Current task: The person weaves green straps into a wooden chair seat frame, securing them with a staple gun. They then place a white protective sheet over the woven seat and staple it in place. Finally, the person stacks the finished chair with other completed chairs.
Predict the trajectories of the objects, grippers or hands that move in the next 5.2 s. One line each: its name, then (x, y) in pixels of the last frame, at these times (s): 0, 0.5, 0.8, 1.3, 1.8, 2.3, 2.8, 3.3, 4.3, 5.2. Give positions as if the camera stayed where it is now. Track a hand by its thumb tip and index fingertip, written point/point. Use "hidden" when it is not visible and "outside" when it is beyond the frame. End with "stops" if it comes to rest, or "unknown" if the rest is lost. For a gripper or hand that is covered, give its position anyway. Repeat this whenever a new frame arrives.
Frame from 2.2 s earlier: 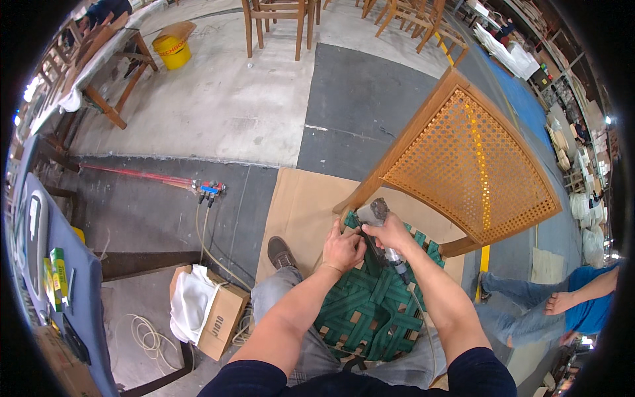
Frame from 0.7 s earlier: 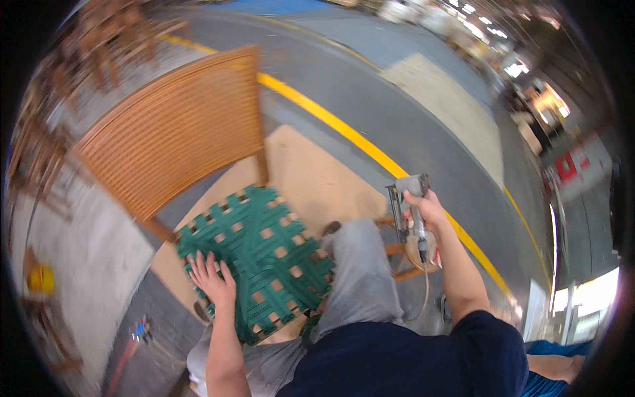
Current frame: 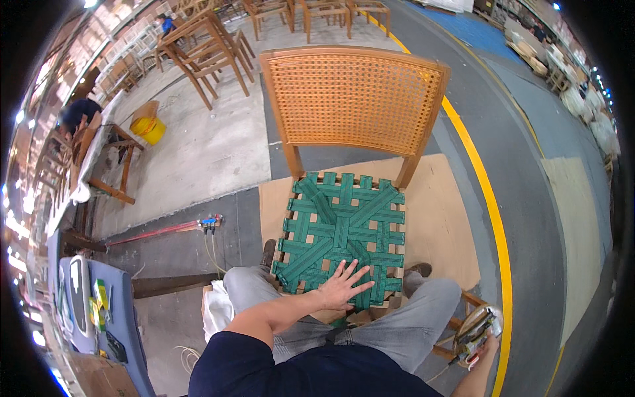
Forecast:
wooden cane-back chair: (344, 198) (341, 192) (338, 186) (338, 186) (340, 192) (346, 189) stops
pneumatic staple gun: (478, 331) (474, 348) (474, 348) (474, 348) (474, 348) (474, 348) (474, 348) (474, 348) (487, 324) (375, 296)
green webbing strap: (342, 320) (331, 289) (331, 284) (362, 305) (360, 293) (367, 302) (364, 303) (365, 302) (361, 297) (358, 295)
left hand: (350, 309)/(374, 280) (342, 272)/(344, 249) (351, 247)/(343, 250) (357, 293)/(363, 301) (328, 262)/(340, 269) (333, 263)/(343, 269) (375, 303)/(370, 307) (367, 300)/(352, 307) (367, 301)/(355, 306) (366, 304)/(364, 306)
right hand: (490, 321)/(486, 323) (495, 308)/(502, 304) (417, 253)/(419, 246) (352, 259)/(350, 268) (360, 295)/(358, 305) (366, 302)/(366, 313) (360, 309)/(361, 310) (359, 311)/(357, 306) (483, 318)/(488, 317) (369, 295)/(378, 295)

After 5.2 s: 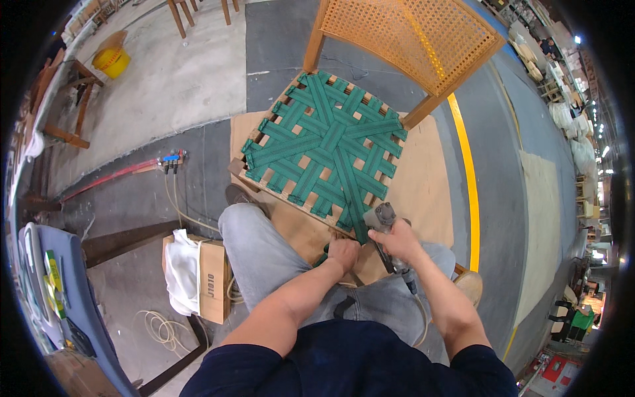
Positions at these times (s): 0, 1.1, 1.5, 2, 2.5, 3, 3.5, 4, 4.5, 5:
pneumatic staple gun: (384, 233) (400, 237) (388, 232) (379, 233) (464, 249) (489, 306) (477, 299) stops
green webbing strap: (357, 233) (337, 228) (338, 231) (338, 228) (333, 225) (323, 238) (332, 239) (344, 224) (329, 221) (338, 225)
red-handled scissors: hidden hidden hidden hidden hidden hidden (448, 320) (456, 331) (459, 265) (379, 223)
left hand: (357, 246)/(353, 248) (360, 197)/(361, 206) (358, 192)/(360, 201) (358, 191)/(361, 201) (356, 192)/(358, 203) (344, 214)/(345, 224) (350, 219)/(360, 222) (353, 197)/(361, 203) (356, 195)/(358, 203) (359, 206)/(363, 215)
right hand: (370, 233)/(377, 234) (383, 229)/(386, 233) (370, 227)/(375, 232) (365, 233)/(367, 224) (447, 237)/(446, 237) (477, 293)/(470, 293) (463, 307)/(467, 306) (453, 319)/(459, 318) (449, 266)/(461, 253) (382, 227)/(378, 214)

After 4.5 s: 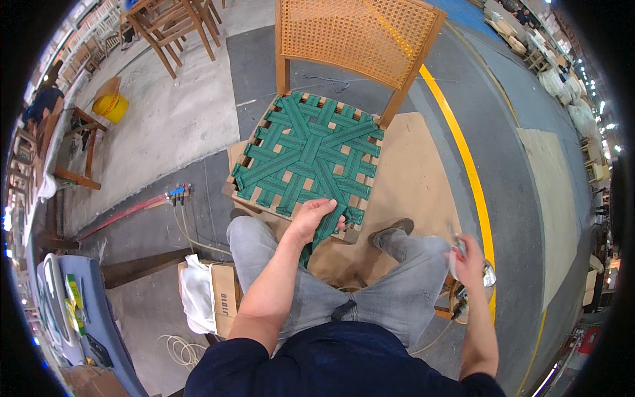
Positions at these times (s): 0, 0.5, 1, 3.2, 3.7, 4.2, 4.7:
green webbing strap: (324, 228) (332, 231) (347, 285) (319, 278) stops
red-handled scissors: (459, 251) (369, 222) (460, 235) hidden hidden hidden hidden
white fabric sheet: (198, 294) (198, 294) (198, 294) (203, 292) (200, 292) (186, 294) (192, 263)
left hand: (339, 198)/(343, 206) (343, 208)/(349, 216) (351, 280)/(345, 277) (202, 303)/(196, 306) (206, 303)/(209, 306) (202, 307)/(200, 308) (227, 313)/(214, 317)
right hand: (452, 255)/(463, 240) (376, 227)/(369, 214) (448, 229)/(462, 219) (351, 213)/(351, 189) (354, 211)/(345, 185) (353, 211)/(344, 186) (283, 203)/(280, 190)

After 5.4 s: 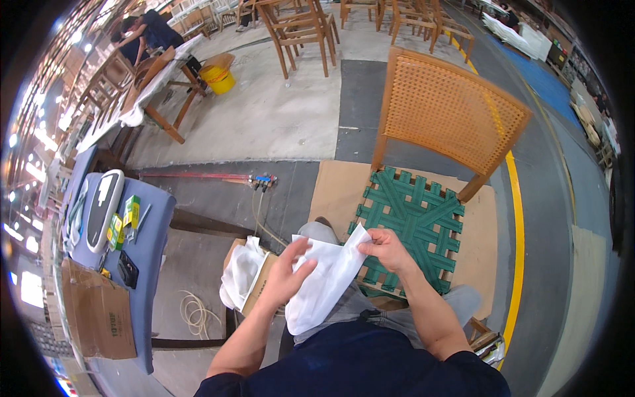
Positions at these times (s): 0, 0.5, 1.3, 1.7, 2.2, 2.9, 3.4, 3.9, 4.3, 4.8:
white fabric sheet: (322, 278) (355, 177) (412, 123) (514, 192) (481, 235) (411, 236) (402, 224) (408, 202) stops
left hand: (317, 264)/(312, 248) (377, 121)/(380, 113) (373, 39)/(370, 34) (493, 152)/(494, 147) (431, 170)/(434, 167) (354, 190)/(346, 195) (354, 203)/(350, 204) (354, 163)/(350, 170) (356, 213)/(350, 214) (345, 205)/(343, 207)
right hand: (357, 246)/(354, 243) (394, 217)/(388, 185) (520, 144)/(518, 144) (558, 276)/(557, 276) (439, 287)/(439, 283) (445, 242)/(455, 240) (456, 241)/(452, 249) (455, 243)/(453, 247) (454, 249)/(447, 254) (459, 250)/(458, 252)

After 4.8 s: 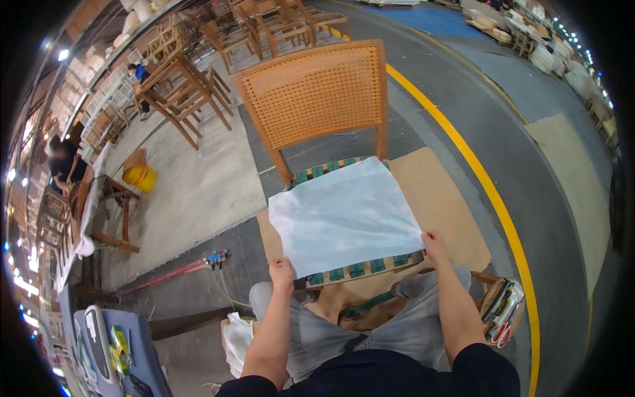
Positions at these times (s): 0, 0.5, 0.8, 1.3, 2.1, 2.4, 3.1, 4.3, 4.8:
pneumatic staple gun: (504, 305) (504, 305) (504, 305) (504, 305) (504, 305) (504, 305) (504, 305) (504, 306) (511, 289)
left hand: (286, 254)/(285, 256) (283, 255)/(283, 258) (281, 256)/(281, 259) (281, 260)/(279, 258) (269, 261)/(260, 254) (386, 260)/(386, 241) (408, 264)/(411, 242) (408, 271)/(415, 253) (407, 271)/(415, 254)
right hand: (419, 232)/(419, 233) (416, 243)/(421, 244) (417, 246)/(421, 248) (418, 241)/(420, 243) (409, 248)/(415, 247) (409, 249)/(417, 249) (412, 251)/(417, 252) (505, 307)/(512, 308) (506, 289)/(517, 276)

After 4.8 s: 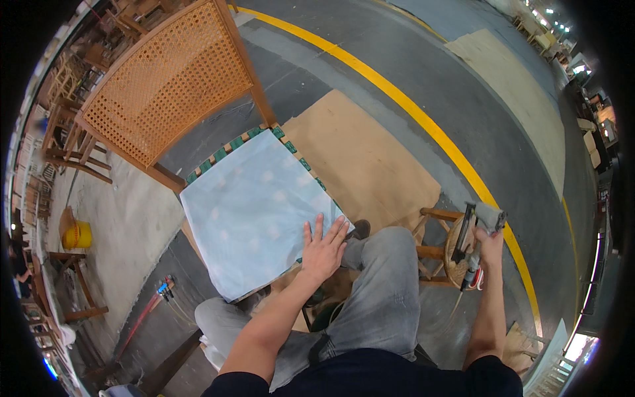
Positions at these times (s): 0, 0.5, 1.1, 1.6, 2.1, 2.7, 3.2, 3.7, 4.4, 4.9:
pneumatic staple gun: (478, 230) (376, 220) (368, 222) (371, 198) (349, 189) (333, 163) (327, 153) (311, 144) (317, 123) (298, 126)
left hand: (343, 243)/(346, 222) (348, 241)/(351, 220) (344, 242)/(348, 219) (328, 208)/(323, 185) (329, 209)/(324, 185) (314, 188)/(310, 166) (307, 177)/(301, 158) (303, 171)/(299, 152) (289, 153)/(282, 137) (288, 153)/(284, 136)
right hand: (472, 231)/(481, 212) (386, 233)/(359, 216) (377, 230)/(352, 216) (382, 209)/(351, 191) (361, 193)/(332, 186) (345, 175)/(316, 162) (339, 166)/(312, 152) (327, 153)/(302, 143) (331, 140)/(305, 124) (312, 139)/(293, 127)

